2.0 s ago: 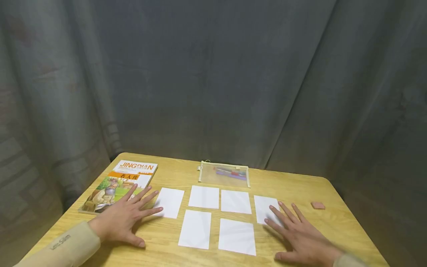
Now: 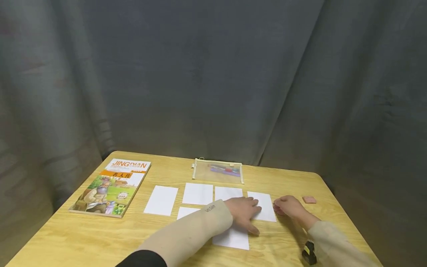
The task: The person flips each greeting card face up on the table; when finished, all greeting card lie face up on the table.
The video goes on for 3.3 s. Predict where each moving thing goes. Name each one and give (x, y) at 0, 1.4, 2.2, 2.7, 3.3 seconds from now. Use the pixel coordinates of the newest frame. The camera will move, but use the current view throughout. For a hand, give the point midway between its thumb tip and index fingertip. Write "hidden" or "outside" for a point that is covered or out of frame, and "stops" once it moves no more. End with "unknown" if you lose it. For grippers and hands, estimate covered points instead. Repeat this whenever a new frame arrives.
sunflower greeting card: (262, 206) (266, 202) (268, 191) (262, 189) (267, 177)
left hand: (263, 224) (260, 213) (257, 193) (253, 190) (256, 187)
right hand: (280, 205) (280, 202) (282, 195) (278, 197) (281, 190)

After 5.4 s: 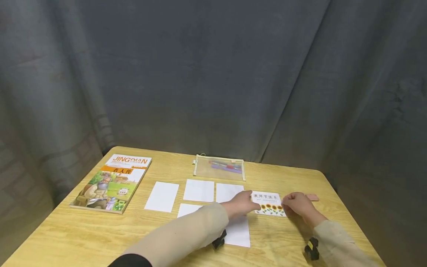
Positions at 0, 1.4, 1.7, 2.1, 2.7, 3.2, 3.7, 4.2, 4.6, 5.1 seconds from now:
pink carnation greeting card: (229, 193) (229, 193) (234, 193) (238, 187) (245, 185) (243, 178) (237, 186) (237, 193) (236, 195) (233, 196)
left hand: (259, 201) (240, 209) (241, 207) (237, 200) (229, 190) (229, 183) (226, 181) (228, 204) (225, 200) (204, 186)
right hand: (286, 203) (249, 192) (249, 193) (253, 186) (259, 184) (257, 185) (253, 193) (253, 197) (251, 195) (232, 188)

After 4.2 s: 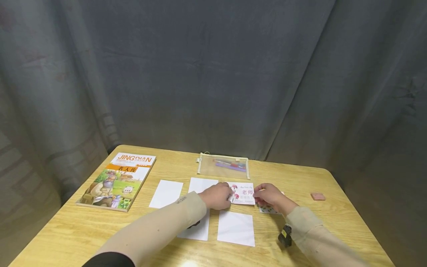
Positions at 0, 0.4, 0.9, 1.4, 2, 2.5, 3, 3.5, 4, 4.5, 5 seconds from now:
plum blossom greeting card: (202, 187) (202, 187) (202, 187) (202, 187) (203, 188) (206, 185) (212, 179) (212, 176) (207, 181) (204, 187) (200, 191)
left hand: (232, 203) (229, 199) (208, 185) (208, 197) (208, 197) (207, 194) (202, 183) (199, 179) (197, 178) (194, 186) (193, 192)
right hand: (257, 196) (256, 194) (236, 187) (220, 187) (219, 185) (221, 182) (229, 178) (228, 177) (225, 184) (222, 189) (217, 193)

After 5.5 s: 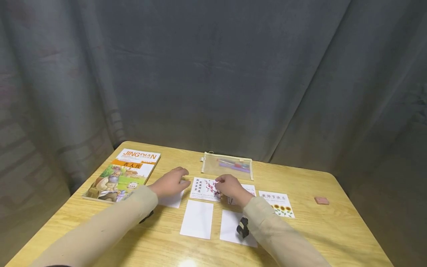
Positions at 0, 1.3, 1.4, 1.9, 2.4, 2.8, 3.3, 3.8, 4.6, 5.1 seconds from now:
sunflower greeting card: (171, 198) (172, 192) (172, 191) (180, 183) (185, 179) (185, 175) (181, 181) (178, 182) (170, 185) (168, 189)
left hand: (190, 181) (179, 198) (179, 198) (177, 191) (174, 178) (173, 178) (173, 166) (170, 170) (156, 188) (155, 192)
right hand: (217, 186) (184, 184) (183, 184) (189, 183) (198, 178) (198, 178) (194, 180) (192, 181) (187, 187) (183, 189)

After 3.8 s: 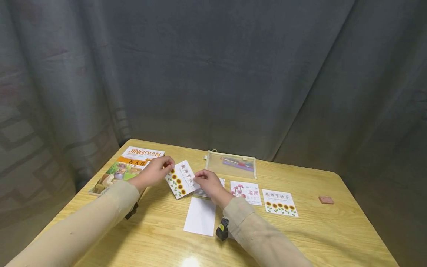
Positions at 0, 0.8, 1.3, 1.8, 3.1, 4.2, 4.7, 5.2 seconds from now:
sunflower greeting card: (182, 179) (174, 182) (172, 186) stops
red calligraphy greeting card: (200, 217) (200, 217) (200, 217) (200, 217) (200, 217) (205, 210) (212, 204) (210, 195)
left hand: (174, 167) (160, 185) (159, 189) (163, 183) (205, 231) (207, 221) (203, 208) (199, 199)
right hand: (196, 179) (191, 185) (186, 187) (189, 187) (219, 212) (218, 209) (228, 204) (227, 200)

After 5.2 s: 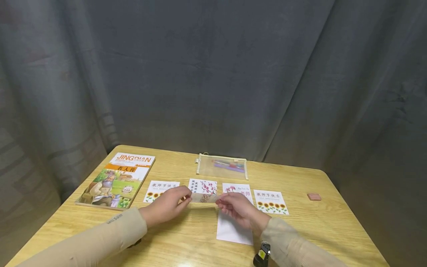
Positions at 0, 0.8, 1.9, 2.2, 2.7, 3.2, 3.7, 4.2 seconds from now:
red calligraphy greeting card: (204, 198) (208, 186) (195, 207) (194, 213) (192, 214) (193, 210) stops
left hand: (193, 202) (192, 193) (181, 201) (182, 210) (176, 213) (202, 198) (240, 233) (238, 242)
right hand: (220, 202) (218, 201) (215, 212) (212, 218) (211, 219) (231, 207) (259, 216) (256, 220)

